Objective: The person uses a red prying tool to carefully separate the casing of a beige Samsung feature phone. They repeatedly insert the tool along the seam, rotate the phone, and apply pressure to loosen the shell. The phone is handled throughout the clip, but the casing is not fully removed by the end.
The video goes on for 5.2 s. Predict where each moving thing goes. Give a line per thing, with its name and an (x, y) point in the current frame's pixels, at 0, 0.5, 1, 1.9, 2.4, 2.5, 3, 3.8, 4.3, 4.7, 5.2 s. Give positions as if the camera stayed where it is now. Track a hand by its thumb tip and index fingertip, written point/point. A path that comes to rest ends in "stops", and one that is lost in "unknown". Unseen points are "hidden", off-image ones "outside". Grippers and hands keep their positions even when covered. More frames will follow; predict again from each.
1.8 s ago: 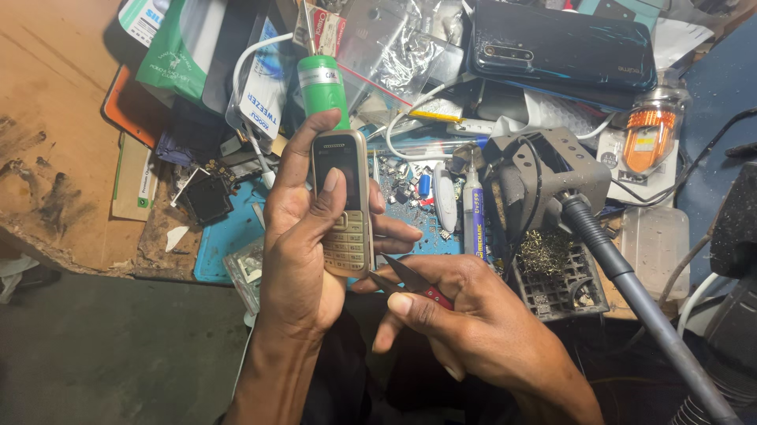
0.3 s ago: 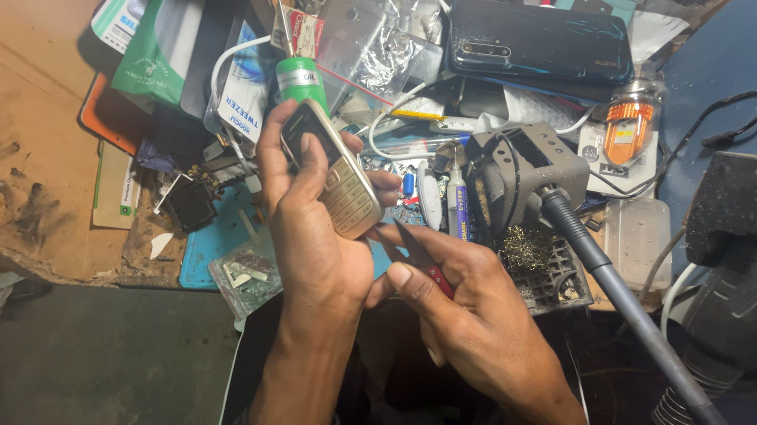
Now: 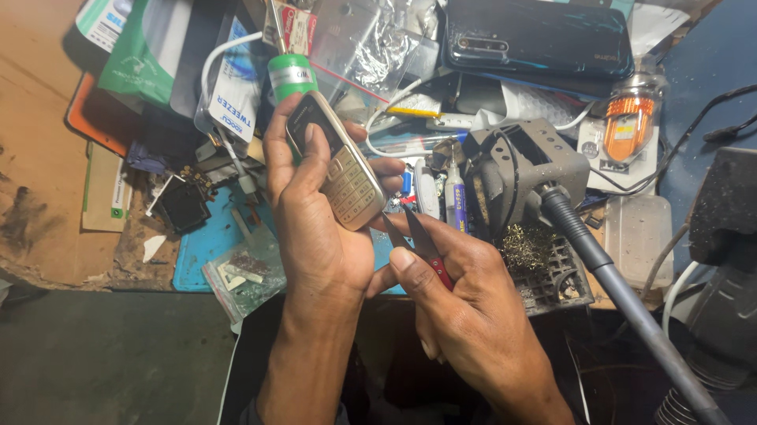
beige Samsung feature phone: (336, 161) (332, 162) (338, 157) (346, 167) (331, 153) (322, 153) (329, 155) (357, 166) (353, 167) (357, 169) (359, 169)
left hand: (305, 129)/(299, 93) (303, 126)/(291, 90) (320, 123)/(303, 82) (321, 130)/(320, 98) (294, 121)/(290, 75) (283, 121)/(282, 80) (291, 120)/(293, 80) (339, 116)/(346, 76) (320, 118)/(339, 76) (358, 141)/(340, 70) (350, 138)/(344, 81)
right hand: (401, 255)/(387, 215) (399, 252)/(386, 220) (403, 254)/(386, 228) (399, 257)/(376, 235) (396, 263)/(371, 240) (392, 262)/(361, 233) (396, 264)/(372, 236) (397, 272)/(378, 235) (392, 280)/(371, 254) (392, 284)/(374, 256) (394, 283)/(375, 263)

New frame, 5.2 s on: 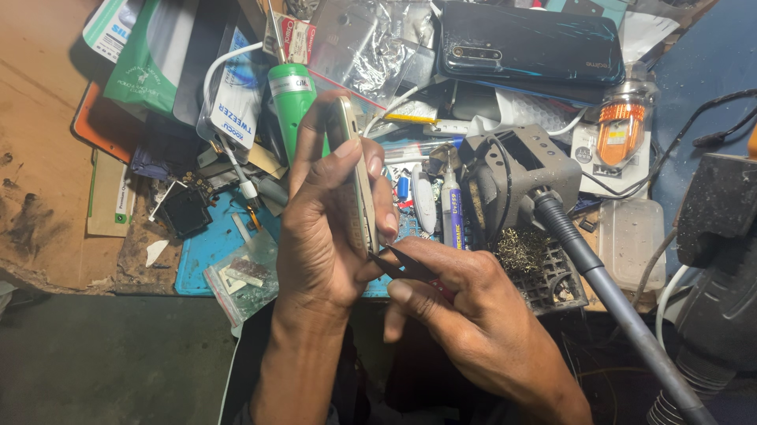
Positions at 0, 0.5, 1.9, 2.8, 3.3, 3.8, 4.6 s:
beige Samsung feature phone: (356, 178) (364, 181) (387, 203) (379, 218) (384, 211) (396, 213) (387, 227)
red-handled cutter prying tool: (432, 281) (435, 282) (459, 272) (444, 277) (452, 271) (454, 274) (445, 277)
left hand: (346, 149)/(342, 93) (355, 150)/(356, 99) (393, 162)/(406, 117) (380, 170)/(411, 137) (386, 166)/(404, 135) (416, 173)/(427, 147) (394, 177)/(424, 152)
right hand: (391, 290)/(373, 270) (396, 293)/(377, 275) (418, 259)/(406, 259) (405, 269)/(374, 252) (416, 263)/(396, 251) (422, 261)/(406, 253) (412, 268)/(382, 254)

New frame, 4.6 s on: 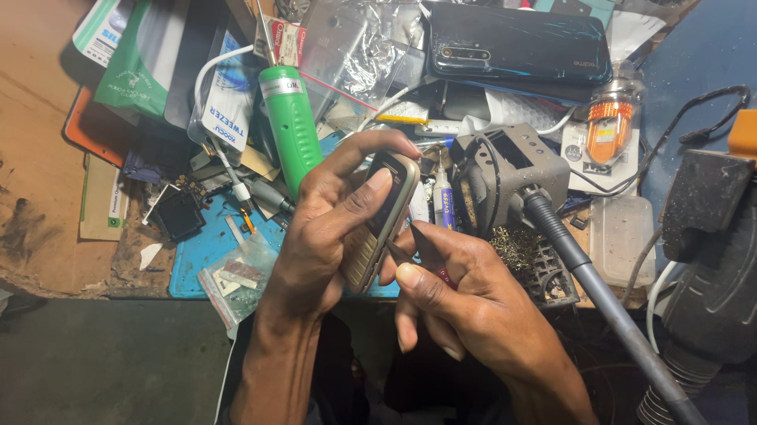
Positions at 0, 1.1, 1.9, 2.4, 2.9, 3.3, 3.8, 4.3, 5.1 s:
beige Samsung feature phone: (378, 223) (377, 207) (381, 227) (375, 229) (376, 224) (308, 194) (274, 190) (317, 201) (376, 208)
red-handled cutter prying tool: (438, 273) (459, 261) (457, 264) (452, 260) (454, 258) (392, 295) (341, 318) (389, 282) (407, 282)
left hand: (385, 173)/(415, 148) (411, 250)/(417, 131) (399, 177)/(423, 174) (375, 175)/(411, 175) (369, 169)/(405, 162) (274, 132)/(302, 121) (223, 133)/(251, 117) (305, 163)/(305, 126) (374, 183)/(368, 132)
right hand: (405, 264)/(376, 251) (426, 246)/(408, 240) (415, 243)/(413, 245) (413, 245)/(398, 245) (411, 237)/(400, 237) (352, 269)/(357, 269) (306, 298)/(310, 296) (352, 254)/(358, 220) (366, 255)/(378, 213)

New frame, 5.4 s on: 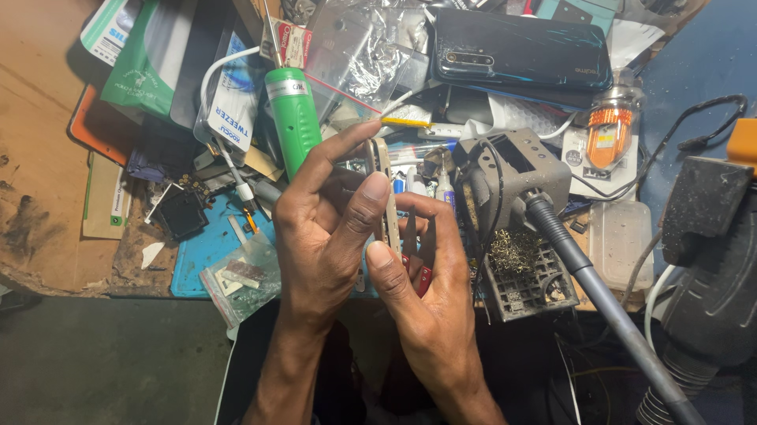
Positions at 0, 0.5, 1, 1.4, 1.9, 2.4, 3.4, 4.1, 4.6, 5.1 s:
beige Samsung feature phone: (383, 208) (385, 208) (385, 207) (385, 207) (406, 195) (404, 197) (377, 202) (381, 211) (382, 215) (373, 204)
red-handled cutter prying tool: (418, 272) (420, 269) (419, 269) (421, 269) (443, 264) (444, 264) (428, 270) (424, 270) stops
left hand: (383, 181)/(373, 128) (383, 183)/(375, 134) (382, 182)/(375, 134) (384, 182)/(374, 128) (407, 190)/(386, 121) (402, 195)/(380, 121) (377, 201)/(350, 138) (383, 203)/(353, 141) (385, 204)/(360, 146) (367, 196)/(334, 130)
right hand: (373, 247)/(388, 205) (377, 247)/(390, 208) (374, 247)/(386, 212) (375, 246)/(389, 209) (403, 240)/(405, 210) (401, 240)/(403, 212) (385, 245)/(380, 214) (386, 242)/(375, 218) (386, 241)/(379, 219) (384, 238)/(380, 209)

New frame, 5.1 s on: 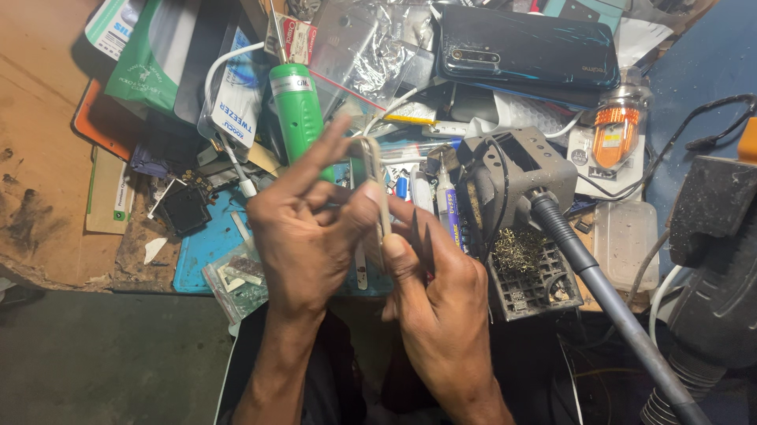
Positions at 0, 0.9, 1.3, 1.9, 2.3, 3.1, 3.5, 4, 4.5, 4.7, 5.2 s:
beige Samsung feature phone: (377, 201) (303, 200) (297, 203) (296, 196) (295, 203) (288, 201) (298, 192) (297, 188) (304, 188) (303, 189) (306, 196)
red-handled cutter prying tool: (425, 268) (401, 279) (393, 286) (395, 286) (376, 287) (386, 287) (400, 289) (392, 290) (389, 290) stops
left hand: (371, 193)/(339, 126) (286, 154)/(284, 141) (284, 159)/(272, 148) (284, 154)/(266, 128) (264, 158)/(276, 145) (220, 166)/(248, 137) (245, 154)/(263, 125) (249, 148)/(265, 118) (255, 145)/(274, 113) (254, 146)/(273, 119) (240, 158)/(281, 130)
right hand: (388, 235)/(384, 206) (371, 263)/(374, 254) (359, 269)/(360, 280) (359, 267)/(362, 279) (348, 268)/(346, 275) (349, 273)/(350, 282) (359, 273)/(361, 281) (357, 273)/(360, 289) (356, 274)/(355, 286) (356, 271)/(355, 283) (352, 269)/(354, 278)

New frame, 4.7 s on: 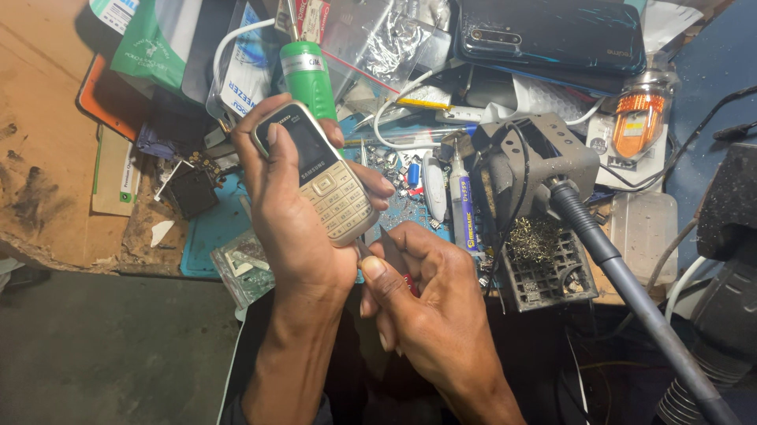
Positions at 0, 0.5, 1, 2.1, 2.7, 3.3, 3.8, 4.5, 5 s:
beige Samsung feature phone: (313, 174) (316, 182) (321, 173) (313, 175) (331, 176) (341, 157) (358, 163) (288, 146) (364, 158)
red-handled cutter prying tool: (402, 280) (399, 276) (408, 278) (400, 276) (402, 273) (430, 256) (433, 258) (419, 259) (427, 251)
left hand: (263, 127)/(284, 100) (249, 140)/(291, 112) (235, 147)/(281, 103) (235, 156)/(262, 117) (259, 151)/(295, 114) (267, 134)/(271, 102) (319, 148)/(300, 126) (240, 147)/(217, 134) (330, 150)/(309, 139)
right hand: (367, 260)/(365, 272) (363, 258)/(364, 267) (368, 264)/(368, 269) (370, 254)/(367, 260) (371, 254)/(370, 257) (406, 229)/(402, 228) (407, 230)/(401, 220) (394, 235)/(384, 205) (407, 227)/(402, 193)

